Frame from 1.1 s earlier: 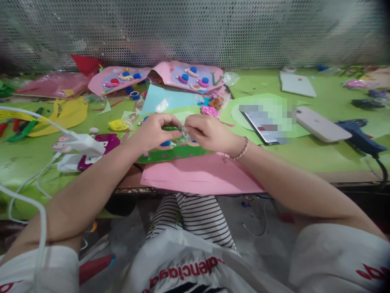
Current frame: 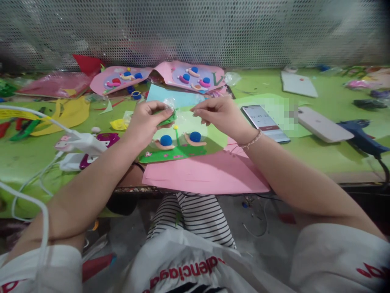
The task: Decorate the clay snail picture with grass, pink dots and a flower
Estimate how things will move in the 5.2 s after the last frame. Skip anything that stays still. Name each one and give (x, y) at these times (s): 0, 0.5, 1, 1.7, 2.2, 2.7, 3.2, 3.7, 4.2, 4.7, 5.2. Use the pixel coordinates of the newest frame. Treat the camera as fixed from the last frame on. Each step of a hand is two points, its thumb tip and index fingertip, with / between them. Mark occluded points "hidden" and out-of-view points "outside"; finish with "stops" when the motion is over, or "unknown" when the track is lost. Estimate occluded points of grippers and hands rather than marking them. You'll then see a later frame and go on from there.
right hand: (197, 110)/(194, 115) (192, 114)/(199, 117) (194, 119)/(195, 114) (194, 117)/(197, 116) (183, 122)/(185, 120) (180, 124)/(180, 123) (178, 124)/(182, 126) (179, 125)/(180, 126) (186, 123)/(182, 125) (186, 123)/(181, 126) (188, 106)/(186, 107)

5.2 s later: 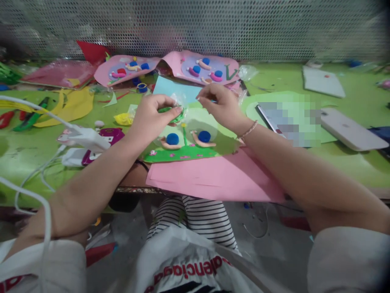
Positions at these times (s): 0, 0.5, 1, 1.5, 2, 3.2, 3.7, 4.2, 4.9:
left hand: (183, 109)/(178, 109) (183, 108)/(179, 109) (187, 111)/(185, 112) (188, 112)/(184, 111) (177, 97)/(173, 100) (177, 99)/(176, 102) stops
right hand: (199, 102)/(196, 103) (192, 108)/(186, 109) (186, 115)/(184, 112) (195, 111)/(191, 112) (192, 116)/(196, 121) (188, 121)/(190, 120) (188, 124)/(189, 117) (188, 125)/(187, 117) (190, 123)/(187, 123)

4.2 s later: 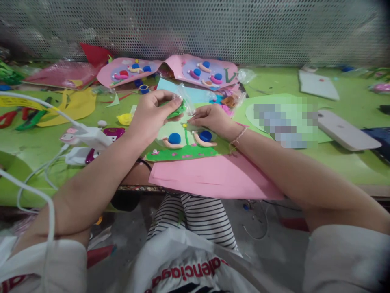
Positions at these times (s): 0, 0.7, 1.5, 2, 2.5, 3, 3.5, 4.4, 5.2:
right hand: (190, 125)/(189, 118) (192, 124)/(189, 124) (185, 118)/(187, 120) (183, 121)/(184, 122) (184, 122)/(182, 124) (187, 117)/(188, 121) (182, 122)/(190, 125) (183, 117)/(190, 124) (185, 116)/(185, 123)

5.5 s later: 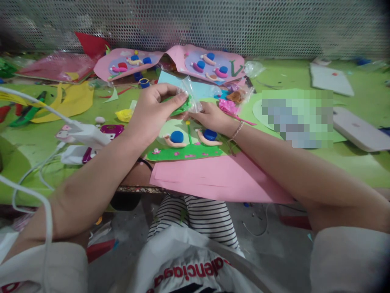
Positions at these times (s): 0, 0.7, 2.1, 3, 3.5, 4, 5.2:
left hand: (186, 95)/(184, 98) (187, 94)/(184, 98) (184, 107)/(182, 107) (181, 97)/(176, 101) (182, 98)/(177, 101) stops
right hand: (188, 110)/(186, 120) (189, 111)/(185, 119) (191, 122)/(191, 124) (190, 119)/(187, 120) (189, 123)/(187, 121) (188, 113)/(195, 121) (186, 117)/(194, 124)

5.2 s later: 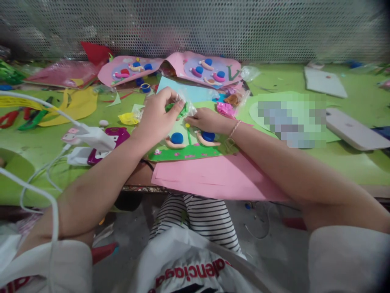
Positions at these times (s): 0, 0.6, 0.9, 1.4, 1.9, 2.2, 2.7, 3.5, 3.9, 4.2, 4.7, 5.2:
green clay in clear plastic bag: (183, 108) (182, 108) (183, 107) (182, 107) (182, 108) (181, 114) (187, 115) (176, 106) (176, 106) (178, 107) stops
left hand: (182, 102)/(179, 104) (183, 101)/(179, 104) (183, 102)/(179, 105) (183, 101)/(179, 105) (182, 103)/(178, 105) (182, 110)/(179, 113) (186, 108)/(180, 120) (175, 95)/(171, 107) (176, 97)/(172, 108) (177, 98)/(173, 109) stops
right hand: (185, 119)/(192, 126) (185, 119)/(191, 125) (186, 117)/(190, 123) (188, 120)/(191, 124) (191, 114)/(192, 119) (192, 106)/(194, 114) (192, 113)/(190, 112) (197, 110)/(199, 120) (192, 119)/(200, 127) (196, 120)/(198, 128) (196, 124)/(198, 130) (194, 126)/(195, 128)

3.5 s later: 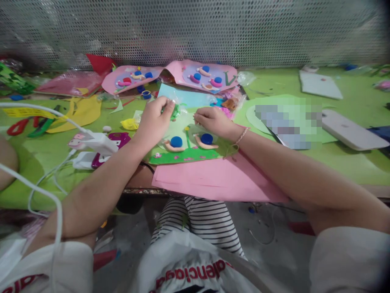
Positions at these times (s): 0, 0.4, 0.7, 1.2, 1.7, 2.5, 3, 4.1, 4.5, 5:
green clay in clear plastic bag: (175, 112) (176, 112) (178, 113) (178, 113) (179, 113) (179, 113) (180, 113) (182, 119) (185, 122) (175, 111)
left hand: (174, 102)/(171, 113) (175, 104)/(171, 114) (176, 105)/(173, 115) (178, 105)/(174, 115) (178, 105)/(174, 115) (178, 105)/(175, 116) (178, 105)/(175, 115) (182, 112)/(175, 123) (185, 115)/(180, 124) (175, 110)/(173, 116)
right hand: (196, 115)/(198, 124) (191, 124)/(200, 131) (195, 125)/(197, 132) (196, 129)/(197, 133) (194, 130)/(195, 132) (194, 128)/(193, 126) (190, 128)/(193, 126) (190, 117)/(188, 116) (185, 121)/(188, 120) (194, 113)/(193, 112)

